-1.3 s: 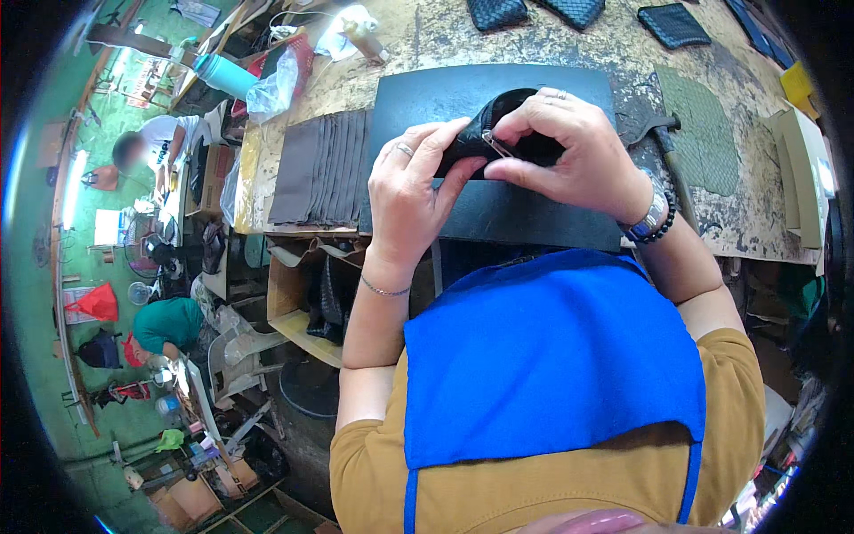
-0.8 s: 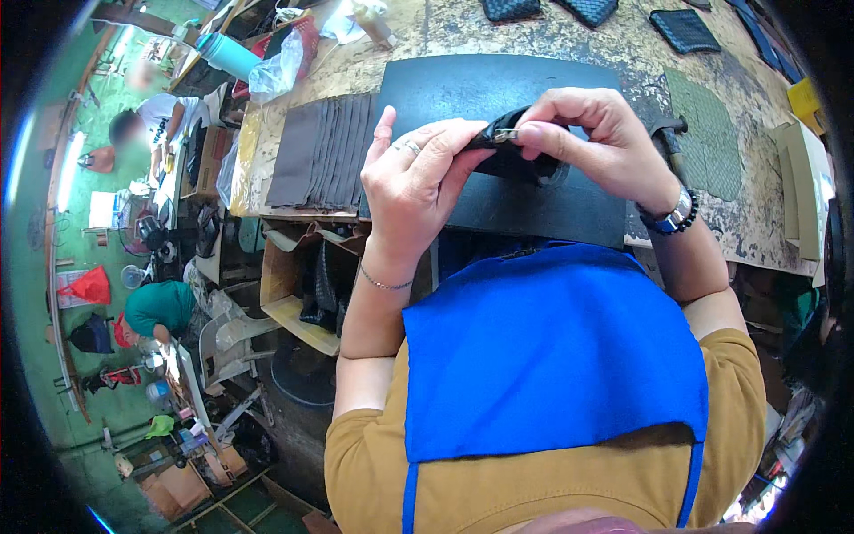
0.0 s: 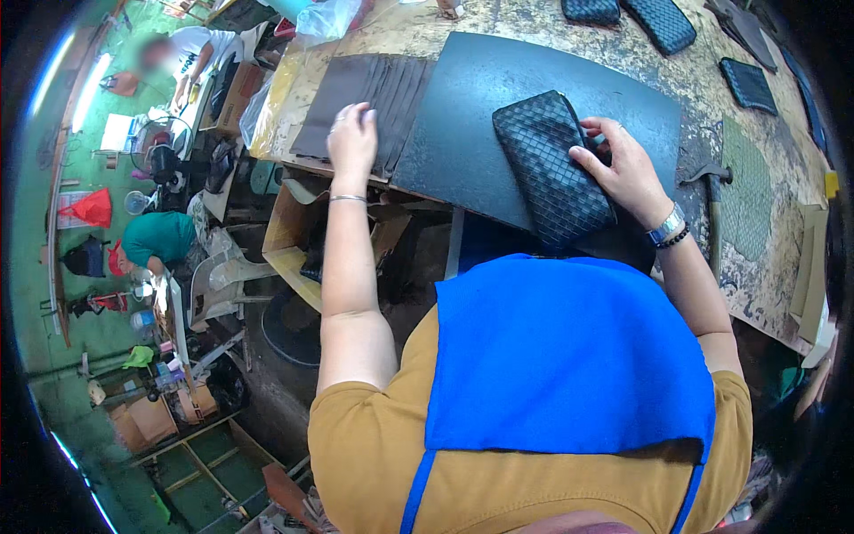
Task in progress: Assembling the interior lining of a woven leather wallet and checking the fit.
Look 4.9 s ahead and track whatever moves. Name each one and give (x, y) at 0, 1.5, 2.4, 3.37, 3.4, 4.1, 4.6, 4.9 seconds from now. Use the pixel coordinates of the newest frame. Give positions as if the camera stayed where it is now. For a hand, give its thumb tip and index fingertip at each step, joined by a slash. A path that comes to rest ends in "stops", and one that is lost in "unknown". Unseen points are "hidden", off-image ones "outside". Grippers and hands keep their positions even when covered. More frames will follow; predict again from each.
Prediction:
black woven leather wallet: (550, 167) (584, 185) (584, 185) (584, 185) (584, 185) (584, 185) (584, 185) (557, 179)
brown fabric lining piece: (331, 96) (346, 85) (572, 23) (719, 79) (713, 81) (603, 124) (694, 105) (694, 119)
brown fabric lining piece: hidden hidden (501, 124) (369, 58) (364, 61) (386, 56) stops
left hand: (371, 111)/(364, 103) (366, 120)/(358, 117) (371, 109)/(358, 101) (341, 62)/(344, 64) (329, 68)/(332, 71) (543, 115)/(539, 81) (592, 82)/(565, 37) (549, 102)/(534, 70)
right hand: (576, 147)/(587, 126) (371, 90)/(376, 114) (634, 26)/(623, 12) (732, 94)/(726, 88) (733, 96)/(728, 89) (591, 153)/(599, 138) (744, 143)/(686, 88) (710, 109)/(694, 87)

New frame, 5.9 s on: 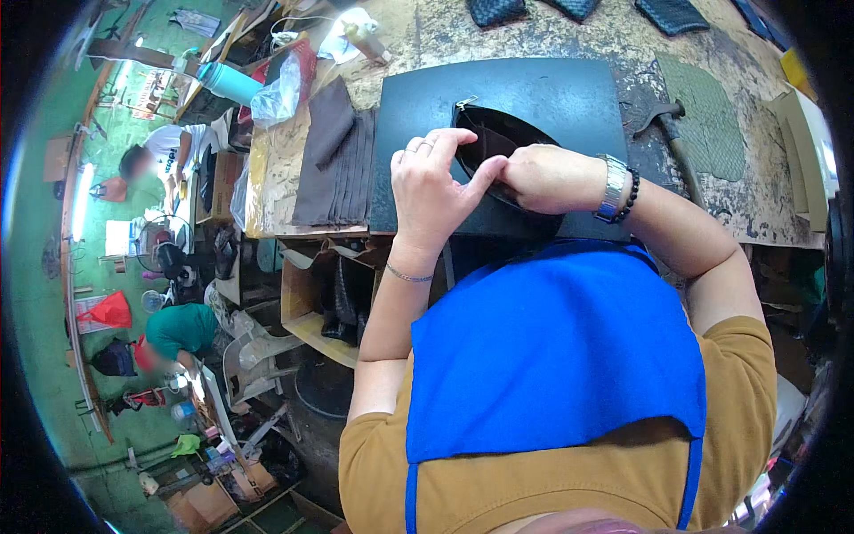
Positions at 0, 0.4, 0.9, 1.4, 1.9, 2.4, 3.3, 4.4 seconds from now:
black woven leather wallet: (507, 167) (498, 182) (505, 182) (501, 191) (500, 196) (514, 204) stops
brown fabric lining piece: (491, 147) (477, 158) (494, 175) (486, 191) (493, 190) (504, 197) stops
left hand: (499, 159)/(471, 144) (463, 162)/(454, 158) (458, 160)/(449, 151) (449, 168)/(449, 160) (457, 166)/(456, 164) (470, 187)/(471, 195) (469, 188)/(463, 191) (470, 189)/(463, 191)
right hand: (520, 190)/(523, 190) (491, 200)/(506, 192) (493, 135)/(494, 133) (485, 158)/(489, 147) (477, 150)/(482, 144) (490, 162)/(508, 153) (493, 170)/(501, 160) (487, 161)/(488, 149)

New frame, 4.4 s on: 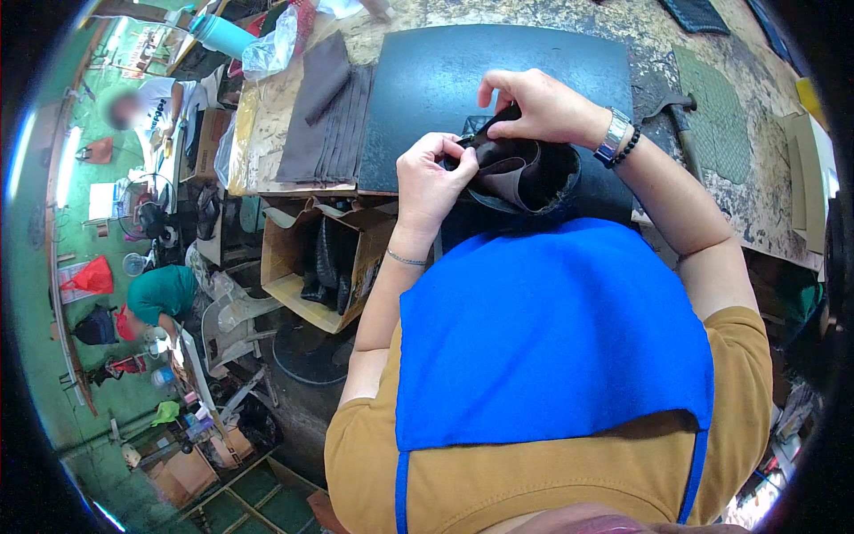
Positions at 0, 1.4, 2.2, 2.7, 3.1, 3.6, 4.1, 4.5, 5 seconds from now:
black woven leather wallet: (520, 174) (535, 165) (553, 180) (514, 141) (522, 151) stops
brown fabric lining piece: (507, 170) (515, 158) (550, 136) (520, 118) (524, 98) (524, 98) (516, 106) (510, 98) (511, 89)
left hand: (469, 152)/(462, 152) (468, 114)/(436, 95) (489, 164)/(473, 97) (517, 69)/(506, 46) (498, 108)/(492, 92) (502, 118)/(498, 91) (475, 116)/(489, 87) (474, 114)/(488, 85) (482, 117)/(490, 99)
right hand: (491, 123)/(493, 112) (491, 109)/(487, 94) (598, 122)/(589, 82) (533, 198)/(521, 178) (539, 145)/(550, 121) (559, 109)/(557, 100) (536, 129)/(537, 99) (537, 111)/(545, 104) (540, 117)/(537, 99)

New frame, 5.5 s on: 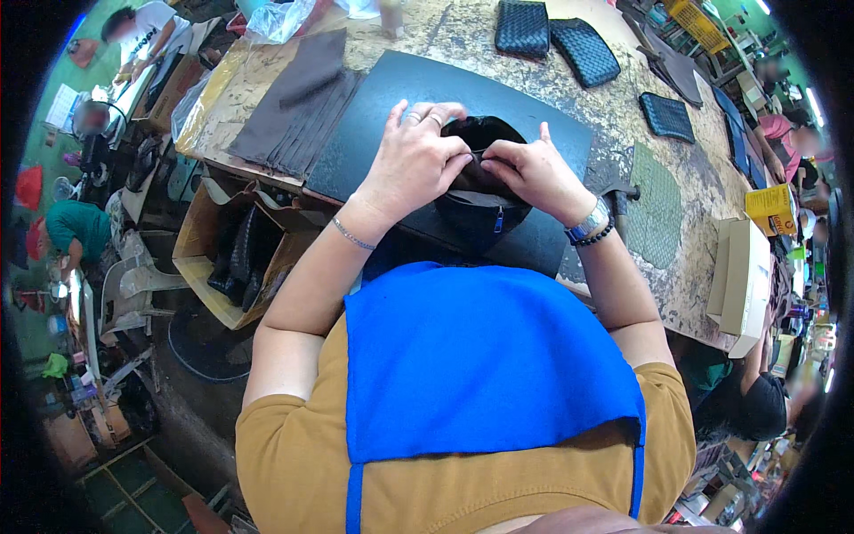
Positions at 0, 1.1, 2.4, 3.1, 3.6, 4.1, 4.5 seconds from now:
black woven leather wallet: (480, 198) (474, 197) (471, 198) (472, 194) (473, 174) (479, 179) (481, 180)
left hand: (466, 155)/(461, 149) (450, 145)/(440, 143) (458, 135)/(453, 129) (456, 134)/(452, 130) (480, 119)/(478, 96) (467, 119)/(465, 112) (475, 121)/(472, 119)
right hand: (490, 165)/(489, 158) (484, 140)/(489, 136) (477, 136)/(485, 134) (487, 134)/(495, 132) (506, 132)/(514, 132) (495, 128)/(496, 118) (501, 122)/(501, 112)

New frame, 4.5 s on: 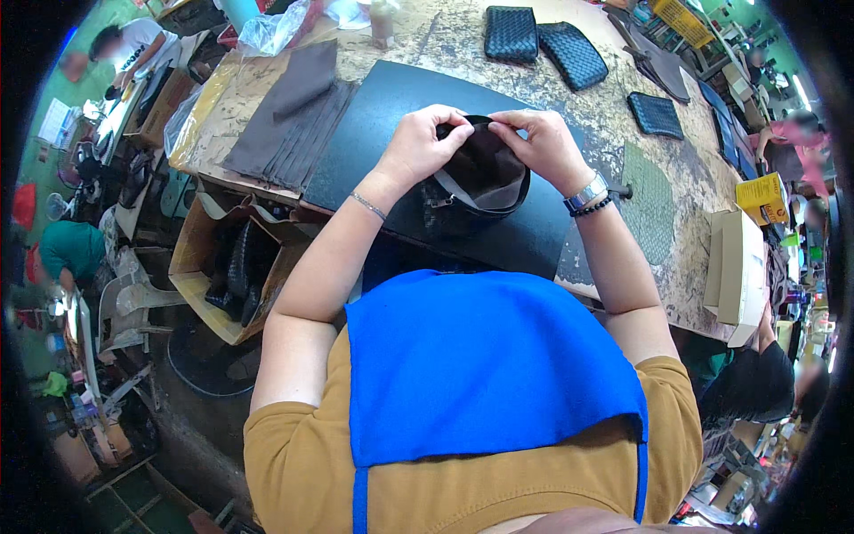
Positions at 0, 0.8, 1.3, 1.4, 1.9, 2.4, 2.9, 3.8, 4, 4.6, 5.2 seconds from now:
black woven leather wallet: (476, 187) (450, 162) (431, 168) (433, 170) (438, 176) (440, 177) (440, 177) (440, 179) (440, 180) (439, 185) (440, 187)
brown fabric lining piece: (482, 167) (453, 149) (435, 151) (435, 153) (439, 163) (442, 166) (442, 165) (443, 170) (444, 170) (442, 177) (443, 178)
left hand: (469, 129)/(465, 127) (399, 135)/(422, 123) (433, 128)/(431, 134) (433, 128)/(435, 131) (433, 137)/(428, 138) (436, 140)/(431, 141) (433, 144)/(428, 144) (438, 143)/(432, 144) (435, 143)/(430, 144) (437, 143)/(431, 144) (426, 142)/(422, 138)
right hand: (494, 129)/(494, 119) (499, 144)/(502, 148) (487, 148)/(489, 151) (491, 143)/(490, 145) (491, 146)/(490, 149) (489, 146)/(495, 148) (489, 149)/(496, 151) (480, 144)/(484, 145) (479, 144)/(485, 144) (466, 146)/(473, 143) (462, 140)/(471, 140)

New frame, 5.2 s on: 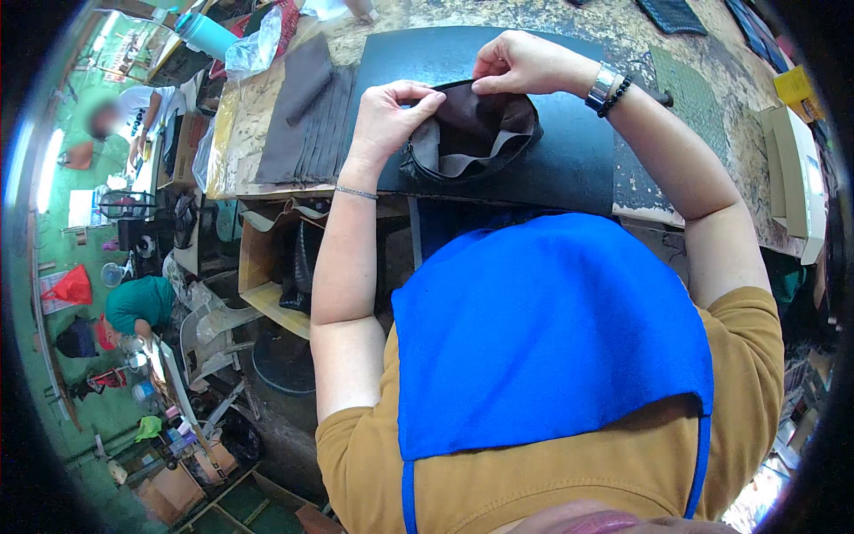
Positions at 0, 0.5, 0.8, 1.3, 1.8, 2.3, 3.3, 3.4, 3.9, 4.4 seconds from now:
black woven leather wallet: (470, 139) (470, 139) (473, 137) (483, 134) (445, 130) (441, 135) (447, 138) (447, 137) (458, 148) (472, 187)
brown fabric lining piece: (470, 129) (471, 131) (471, 129) (479, 129) (439, 119) (435, 127) (443, 127) (443, 127) (453, 133) (462, 168)
left hand: (440, 98)/(436, 96) (437, 100)/(431, 95) (436, 96)/(428, 94) (446, 114)/(441, 89) (410, 81)/(408, 82) (416, 79)/(417, 90) (426, 110)/(417, 105) (424, 111)/(415, 107) (408, 128)/(428, 106) (446, 148)/(443, 150)
right hand: (476, 85)/(486, 83) (462, 87)/(467, 81) (459, 80)/(465, 77) (455, 81)/(459, 74) (461, 78)/(470, 74) (438, 87)/(436, 74) (472, 95)/(457, 77) (473, 94)/(460, 80) (492, 110)/(477, 89) (505, 141)/(494, 133)

